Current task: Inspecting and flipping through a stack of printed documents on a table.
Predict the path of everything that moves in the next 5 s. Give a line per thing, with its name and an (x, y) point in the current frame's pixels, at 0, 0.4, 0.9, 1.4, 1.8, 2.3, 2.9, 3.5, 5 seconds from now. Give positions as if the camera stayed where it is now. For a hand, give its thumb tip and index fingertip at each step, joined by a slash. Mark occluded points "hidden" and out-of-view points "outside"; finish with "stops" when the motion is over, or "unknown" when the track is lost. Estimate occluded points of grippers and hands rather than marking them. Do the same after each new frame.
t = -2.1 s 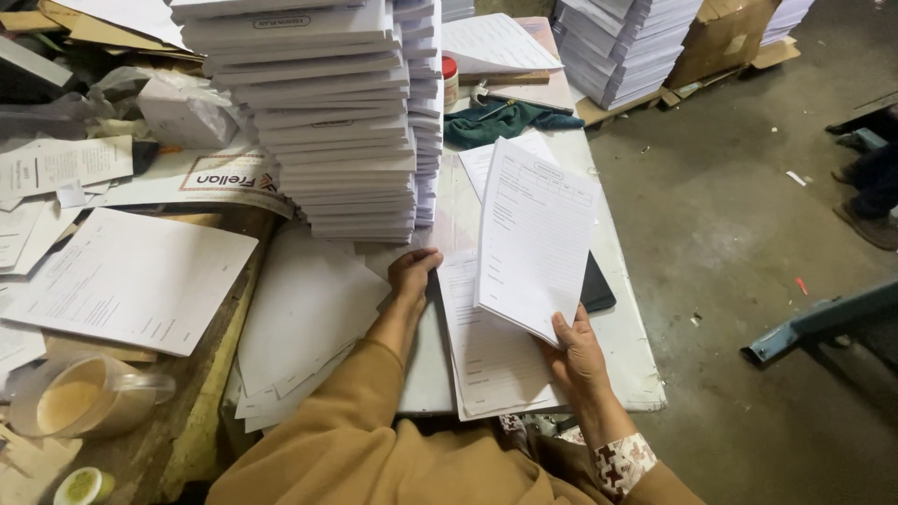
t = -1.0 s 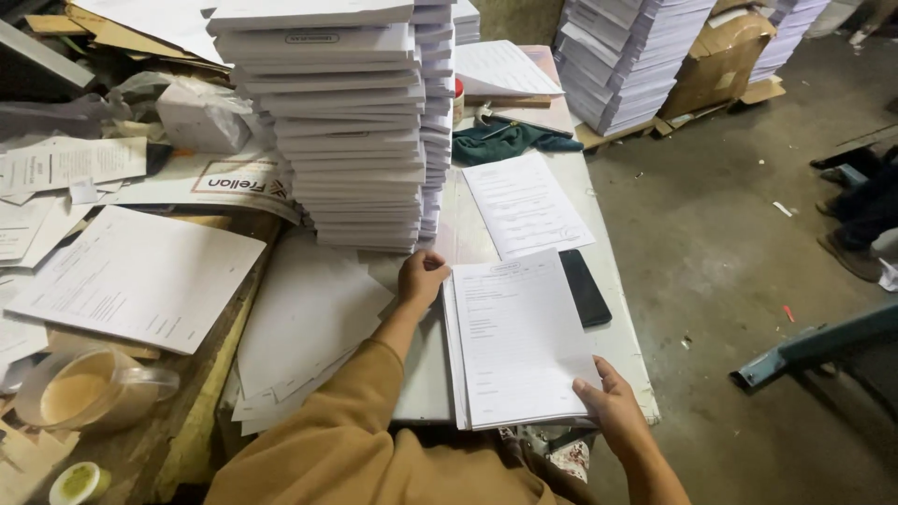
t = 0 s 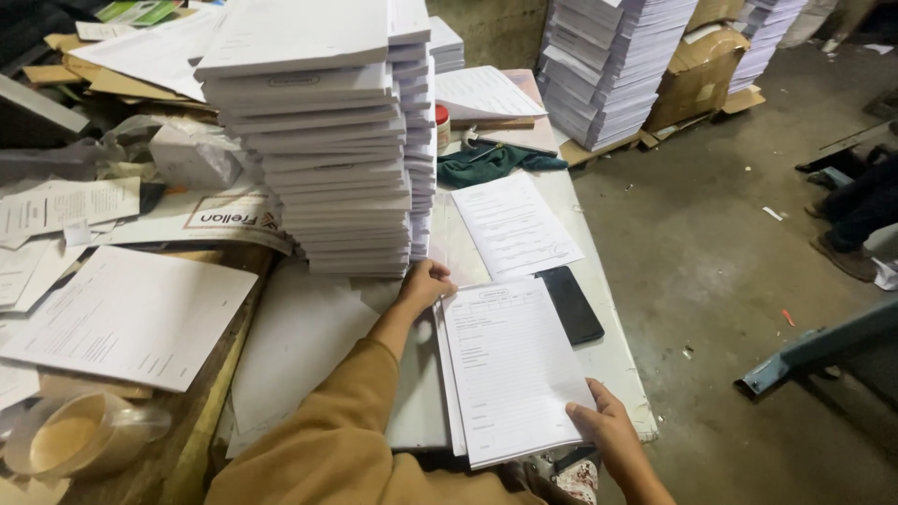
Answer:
stack of white printed forms: (516, 370) (515, 370) (516, 376) (513, 379) (512, 375) (504, 369) (504, 365) (503, 358) (494, 361)
left hand: (453, 290)/(447, 275) (470, 287)/(477, 283) (512, 282)/(514, 283) (498, 287)/(500, 285) (459, 293)/(461, 292) (438, 289)/(446, 289) (430, 287)/(436, 284) (445, 358)/(433, 327) (423, 406)/(415, 391)
right hand: (569, 406)/(584, 380) (568, 408)/(563, 383) (568, 408)/(560, 386) (569, 409)/(559, 387) (569, 410)/(561, 389) (561, 394)/(555, 375) (559, 389)/(562, 374) (551, 390)/(557, 375) (588, 427)/(589, 412)

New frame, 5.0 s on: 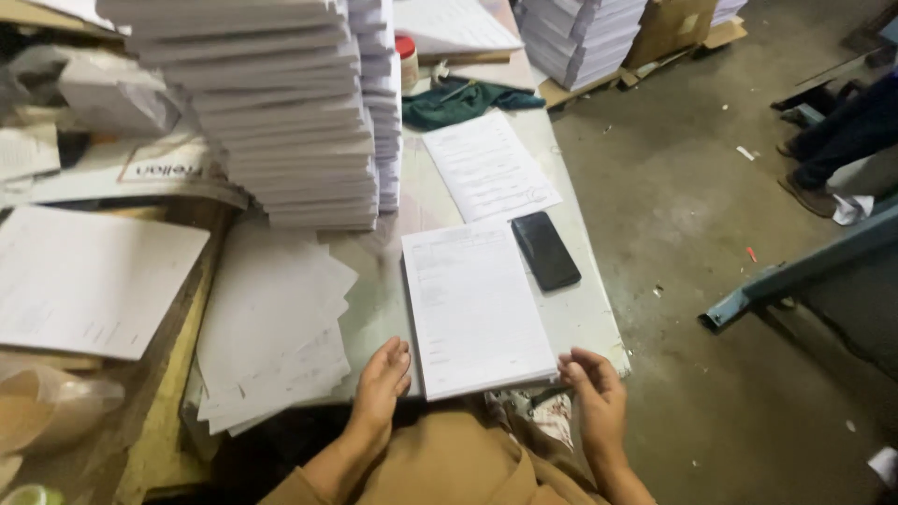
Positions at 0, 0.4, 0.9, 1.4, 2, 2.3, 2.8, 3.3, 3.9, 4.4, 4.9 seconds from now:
stack of white printed forms: (476, 309) (476, 309) (469, 306) (470, 303) (470, 302) (469, 302) (458, 290) (447, 294) (439, 300) (458, 304) (459, 306)
left hand: (403, 356)/(395, 341) (419, 405)/(414, 389) (429, 404)/(417, 349) (439, 400)/(424, 359) (483, 314)/(479, 296) (484, 317)/(481, 297) (470, 311)/(469, 277) (473, 287)/(455, 278) (473, 298)/(445, 291) (464, 298)/(428, 289) (459, 301)/(440, 286)
right hand: (568, 366)/(570, 350) (521, 390)/(494, 403) (537, 382)/(546, 342) (524, 380)/(541, 342) (512, 347)/(538, 315) (513, 336)/(536, 313) (486, 350)/(496, 292) (450, 366)/(464, 310) (434, 410)/(459, 317) (623, 344)/(543, 324) (605, 344)/(543, 325)

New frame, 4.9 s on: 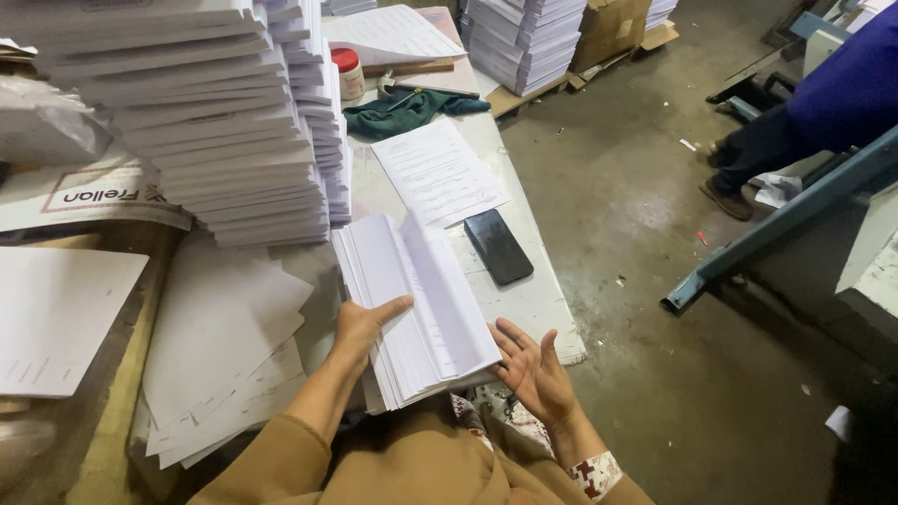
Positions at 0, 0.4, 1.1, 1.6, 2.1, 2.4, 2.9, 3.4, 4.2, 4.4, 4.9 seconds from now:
left hand: (410, 301)/(393, 290) (405, 303)/(394, 292) (400, 308)/(395, 298) (396, 310)/(395, 306) (394, 312)/(398, 307) (392, 314)/(396, 309) (390, 317)/(395, 308) (392, 318)/(393, 313) (391, 319)/(400, 309) (391, 319)/(399, 313) (392, 318)/(401, 304)

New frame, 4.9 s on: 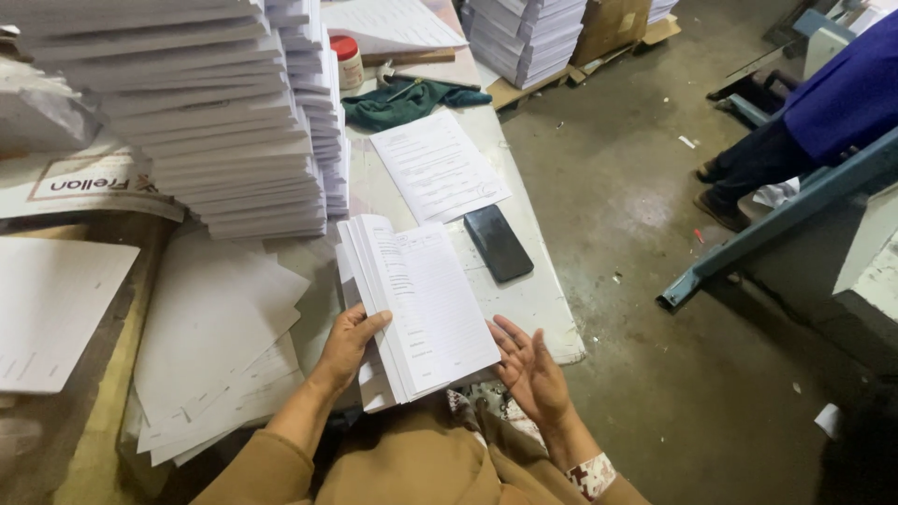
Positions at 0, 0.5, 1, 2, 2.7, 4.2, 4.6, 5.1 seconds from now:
stack of white printed forms: (415, 309) (395, 308) (397, 309) (408, 313) stops
left hand: (389, 315)/(397, 300) (391, 305)/(393, 309) (429, 313)/(410, 314) (416, 327)/(406, 322) (409, 326)/(400, 322) (406, 321)/(404, 315) stops
right hand: (539, 330)/(495, 316) (446, 354)/(441, 317) (430, 363)/(430, 344) (553, 329)/(502, 321) stops

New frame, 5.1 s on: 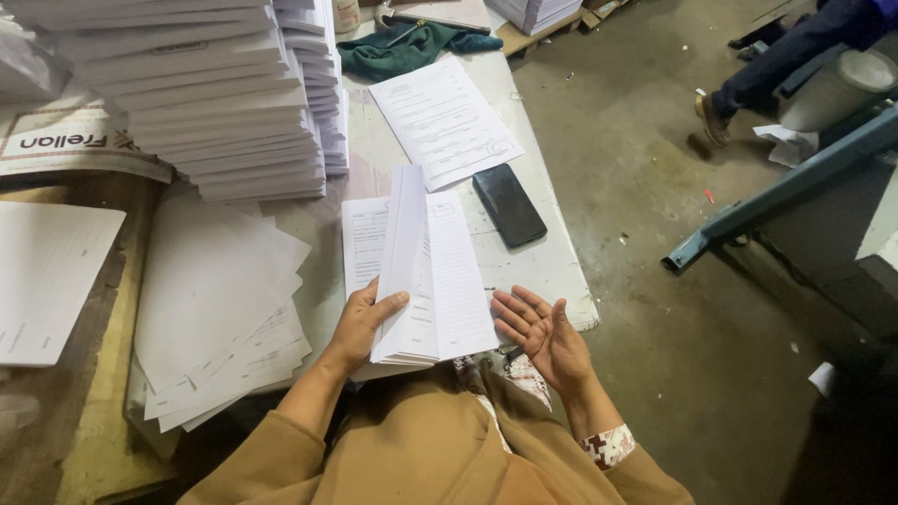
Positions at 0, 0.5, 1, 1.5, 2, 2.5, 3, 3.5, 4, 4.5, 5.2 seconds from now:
stack of white printed forms: (417, 276) (417, 276) (418, 277) (417, 275) (420, 265) (422, 254) (421, 254) (422, 255) (421, 257) (423, 262) (420, 270)
left hand: (414, 292)/(414, 287) (411, 297)/(414, 293) (412, 299)/(416, 294) (411, 299)/(418, 291) (413, 295)/(418, 286) (410, 288)/(418, 275) (407, 288)/(415, 271) (404, 291)/(416, 279) (403, 296)/(415, 288) (400, 300)/(415, 289) (400, 308)/(423, 306)
right hand: (570, 298)/(514, 288) (571, 298)/(515, 288) (572, 299)/(515, 288) (573, 299)/(515, 288) (577, 298)/(518, 286) (573, 289)/(517, 282) (568, 286)/(517, 281) (568, 285)/(517, 281) (571, 287)/(517, 281) (570, 294)/(517, 283) (519, 334)/(508, 310)

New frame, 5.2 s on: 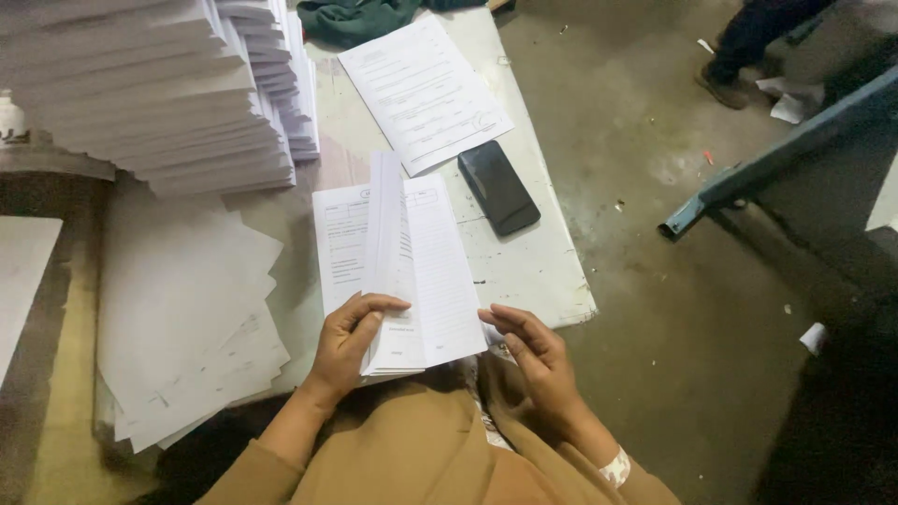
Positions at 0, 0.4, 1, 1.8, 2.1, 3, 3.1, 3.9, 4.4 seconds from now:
left hand: (377, 314)/(403, 309) (422, 320)/(415, 316) (416, 314)/(411, 316) (424, 313)/(420, 321) (418, 313)/(418, 321) (414, 319)/(416, 320) (417, 323)/(416, 322) (452, 366)/(433, 336) (441, 353)/(432, 339)
right hand: (506, 336)/(494, 310) (474, 344)/(456, 305) (497, 328)/(490, 289) (479, 338)/(469, 294) (503, 329)/(489, 296) (469, 367)/(474, 319) (462, 370)/(472, 321) (454, 367)/(458, 326) (455, 367)/(461, 322)

